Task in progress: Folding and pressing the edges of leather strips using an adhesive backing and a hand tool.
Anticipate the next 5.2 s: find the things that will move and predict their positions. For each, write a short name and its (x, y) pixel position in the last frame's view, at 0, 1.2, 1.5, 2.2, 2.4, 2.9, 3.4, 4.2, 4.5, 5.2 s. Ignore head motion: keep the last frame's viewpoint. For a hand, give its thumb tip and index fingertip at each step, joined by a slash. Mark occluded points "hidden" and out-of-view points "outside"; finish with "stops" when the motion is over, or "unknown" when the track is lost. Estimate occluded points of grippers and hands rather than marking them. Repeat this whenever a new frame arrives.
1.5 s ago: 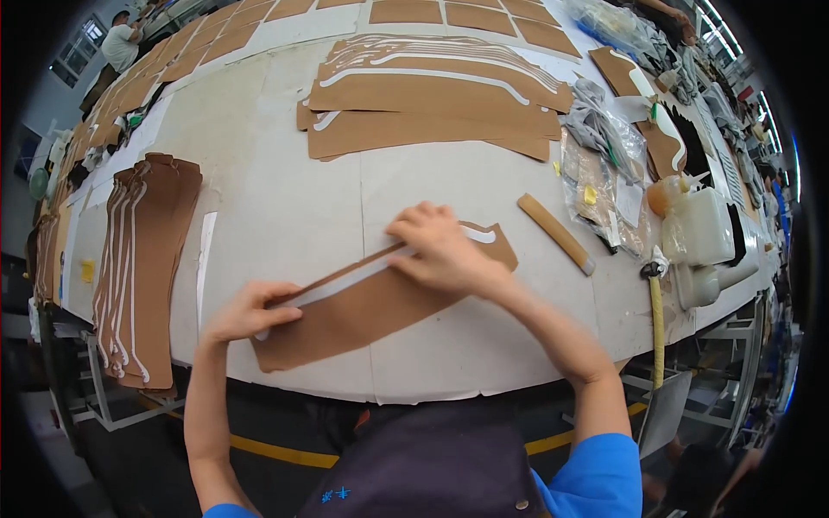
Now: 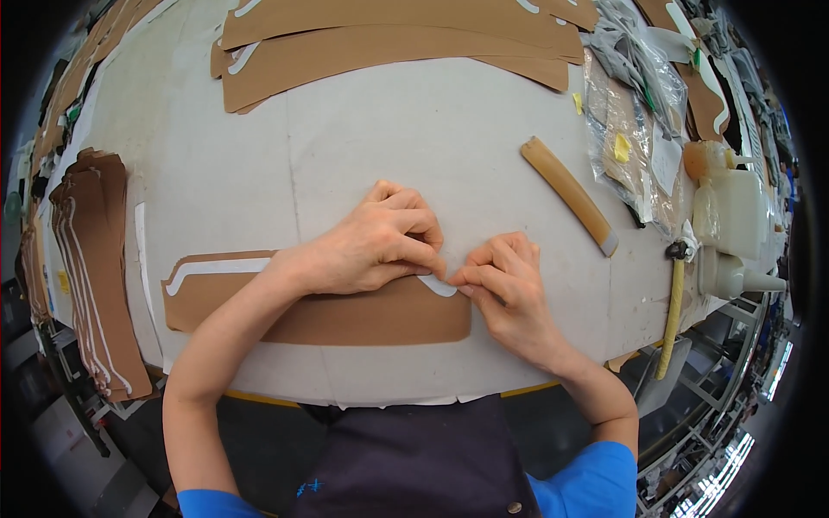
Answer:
brown leather strip with white tape: (317, 300) (299, 295) (297, 296) (350, 296) (335, 296) (321, 306) (301, 309) (297, 317) (299, 316) (289, 320)
left hand: (424, 275)/(435, 279) (408, 294)/(428, 268) (388, 301)/(408, 278) (234, 296)/(199, 278) (250, 296)/(221, 276) (236, 303)/(222, 277) (232, 287)/(224, 280) (244, 308)/(224, 297) (253, 311)/(222, 290) (249, 313)/(219, 291)
right hand: (467, 286)/(457, 281) (464, 301)/(440, 271) (479, 304)/(456, 272) (590, 293)/(572, 279) (584, 273)/(570, 255) (263, 271)/(250, 243) (249, 267)/(239, 263) (244, 268)/(234, 271) (247, 263)/(235, 270) (260, 270)/(231, 282)

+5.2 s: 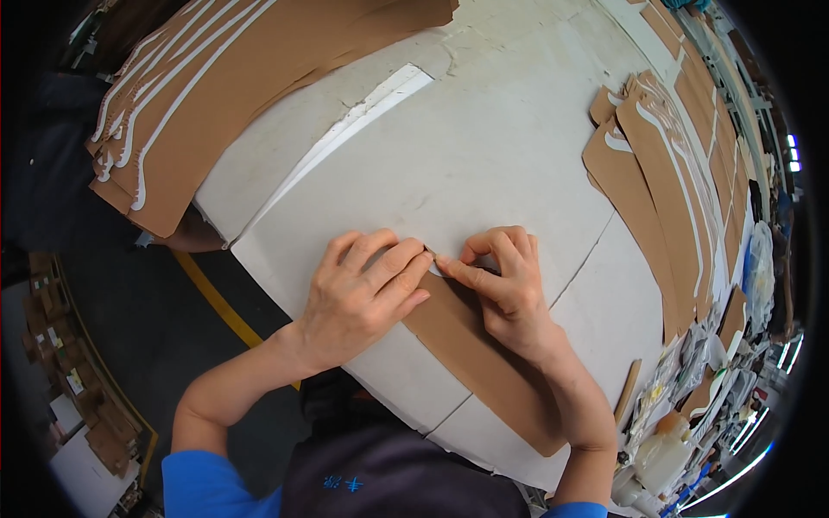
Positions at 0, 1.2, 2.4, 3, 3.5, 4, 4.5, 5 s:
brown leather strip with white tape: (486, 356) (490, 362) (478, 317) (467, 320) (463, 318) stops
flat bamboo folding tool: (627, 395) (627, 395) (592, 411) (576, 427) (578, 428) (584, 419) (590, 404) (587, 412)
left hand: (413, 294)/(424, 257) (407, 287)/(430, 257) (515, 399)/(534, 390) (496, 408)/(528, 395) (492, 414)/(524, 400) (489, 415)/(524, 398) stops
right hand: (473, 280)/(443, 263) (468, 287)/(446, 260) (563, 403)/(580, 380) (535, 427)/(548, 406) (536, 427)/(550, 406) (543, 425)/(554, 401) stops

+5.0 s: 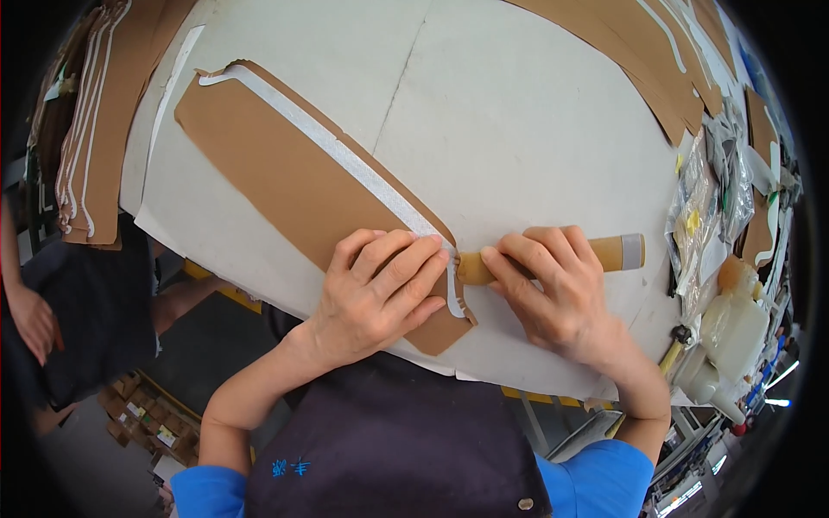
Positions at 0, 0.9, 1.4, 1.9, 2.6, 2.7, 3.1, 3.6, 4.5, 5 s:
brown leather strip with white tape: (313, 192) (306, 191) (304, 193) (291, 195) (257, 181) (246, 178) (221, 167) (204, 156) (255, 220) (256, 214)
flat bamboo folding tool: (553, 260) (530, 203) (510, 174) (464, 133) (377, 69) (367, 63) (315, 38) (267, 14) (290, 62) (269, 60)
left hand: (430, 298)/(441, 255) (434, 294)/(431, 244) (410, 271)/(402, 223) (384, 242)/(368, 196) (337, 200)/(321, 157) (326, 188)/(310, 147) (297, 157)/(272, 114) (291, 145)/(249, 97) (309, 215)/(273, 164) (301, 215)/(270, 170)
right hand: (510, 290)/(497, 252) (503, 254)/(476, 222) (487, 226)/(456, 202) (456, 193)/(419, 171) (388, 137)/(360, 120) (380, 130)/(352, 114) (342, 99)/(313, 85) (299, 64)/(271, 57) (306, 125)/(286, 115) (286, 119)/(269, 119)

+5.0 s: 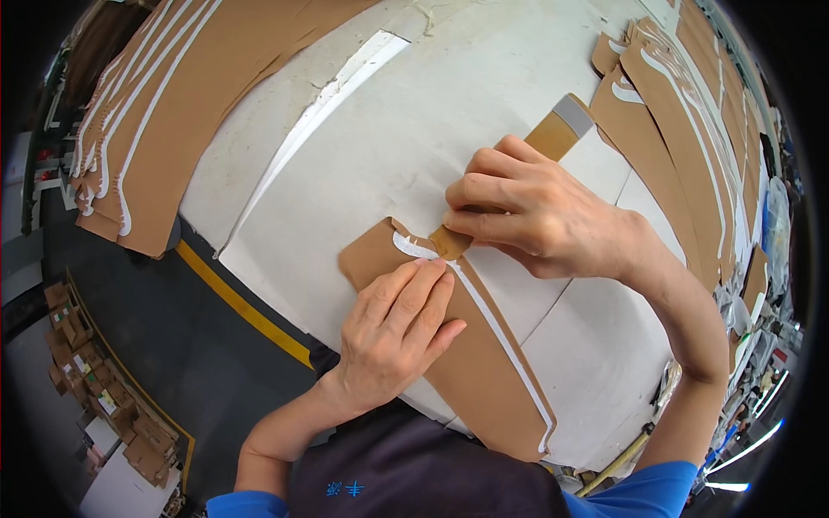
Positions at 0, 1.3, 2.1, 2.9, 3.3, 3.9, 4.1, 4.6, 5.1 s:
brown leather strip with white tape: (464, 343) (460, 352) (454, 350) (465, 344) (244, 42) (221, 51) stops
brown leather strip with white tape: (689, 158) (689, 158) (689, 158) (689, 158) (689, 158) (670, 151) (694, 152) (529, 276) (485, 304)
flat bamboo folding tool: (514, 177) (643, 341) (643, 341) (643, 341) (649, 362) stops
left hand: (450, 320)/(446, 276) (427, 291)/(445, 261) (415, 293)/(433, 269) (447, 317)/(456, 292) (149, 96)/(150, 89) (618, 200)/(627, 187) (683, 239)/(671, 225) (433, 203)/(472, 159) (487, 271)/(491, 188)
right hand: (483, 234)/(470, 228) (484, 318)/(486, 302) (487, 334)/(480, 299) (578, 329)/(589, 310) (634, 359)/(648, 347) (684, 241)/(687, 239) (705, 249)/(714, 247) (591, 347)/(636, 314) (566, 341)/(578, 309)

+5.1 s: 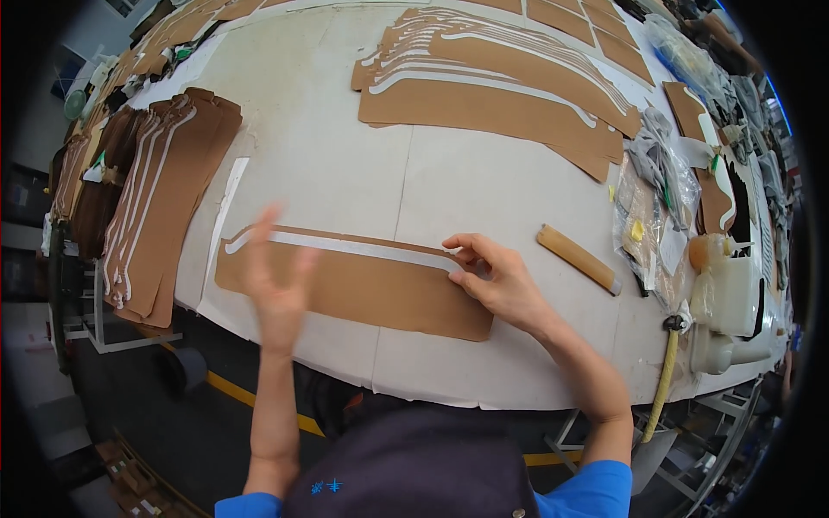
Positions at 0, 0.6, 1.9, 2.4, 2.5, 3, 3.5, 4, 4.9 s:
brown leather strip with white tape: (356, 282) (364, 277) (356, 277) (350, 282) (349, 281) (400, 298) (381, 309) (371, 302) (372, 296)
left hand: (312, 250)/(273, 205) (465, 285)/(467, 278) (437, 293)/(454, 278) (367, 275)/(379, 261) (319, 253)/(326, 237) (322, 280)/(308, 257) (318, 291)/(304, 269) (321, 292)/(304, 263) (314, 294)/(311, 262)
right hand: (454, 281)/(446, 250) (487, 296)/(485, 290) (481, 301)/(468, 274) (500, 315)/(485, 284) (513, 306)/(497, 280) (456, 269)/(441, 253) (333, 252)/(325, 252) (339, 256)/(322, 259) (360, 249)/(336, 254)

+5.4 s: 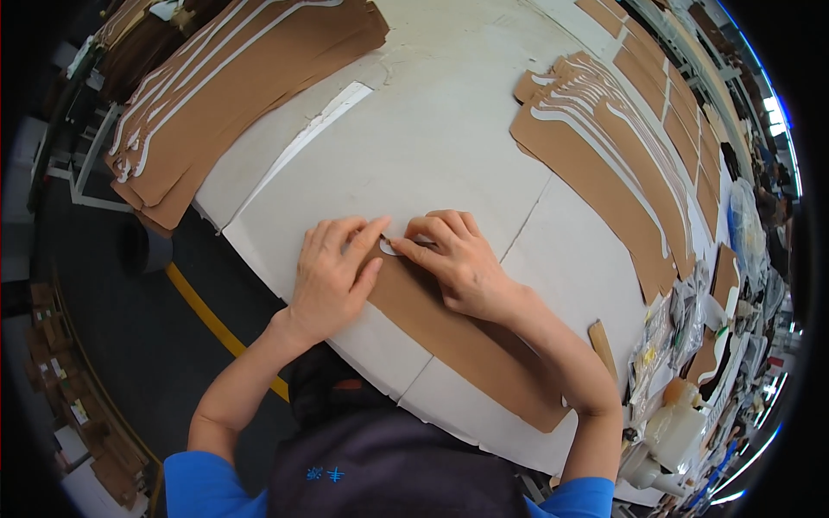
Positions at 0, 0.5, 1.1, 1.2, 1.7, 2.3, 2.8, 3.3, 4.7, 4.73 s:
brown leather strip with white tape: (464, 334) (425, 271) (430, 281) (426, 283) (421, 282) (413, 284) (413, 283) (413, 282) (407, 284) (405, 283)
flat bamboo folding tool: (602, 352) (605, 358) (565, 365) (560, 375) (563, 375) (566, 365) (568, 354) (567, 336) (537, 274) (535, 273)
left hand: (371, 264)/(386, 227) (314, 130)/(317, 114) (486, 354)/(506, 333) (480, 362)/(500, 342) (473, 370)/(501, 352) (471, 375)/(498, 355) (472, 377)/(495, 355) (470, 377)/(489, 349) (454, 339)/(460, 306) (452, 337)/(459, 304)
right hand: (432, 267)/(399, 242) (586, 363)/(601, 340) (531, 369)/(535, 346) (525, 381)/(527, 358) (521, 386)/(527, 361) (526, 379)/(530, 354) (529, 372)/(528, 349) (530, 360)/(527, 345) (503, 310)/(496, 300) (502, 308)/(495, 297)

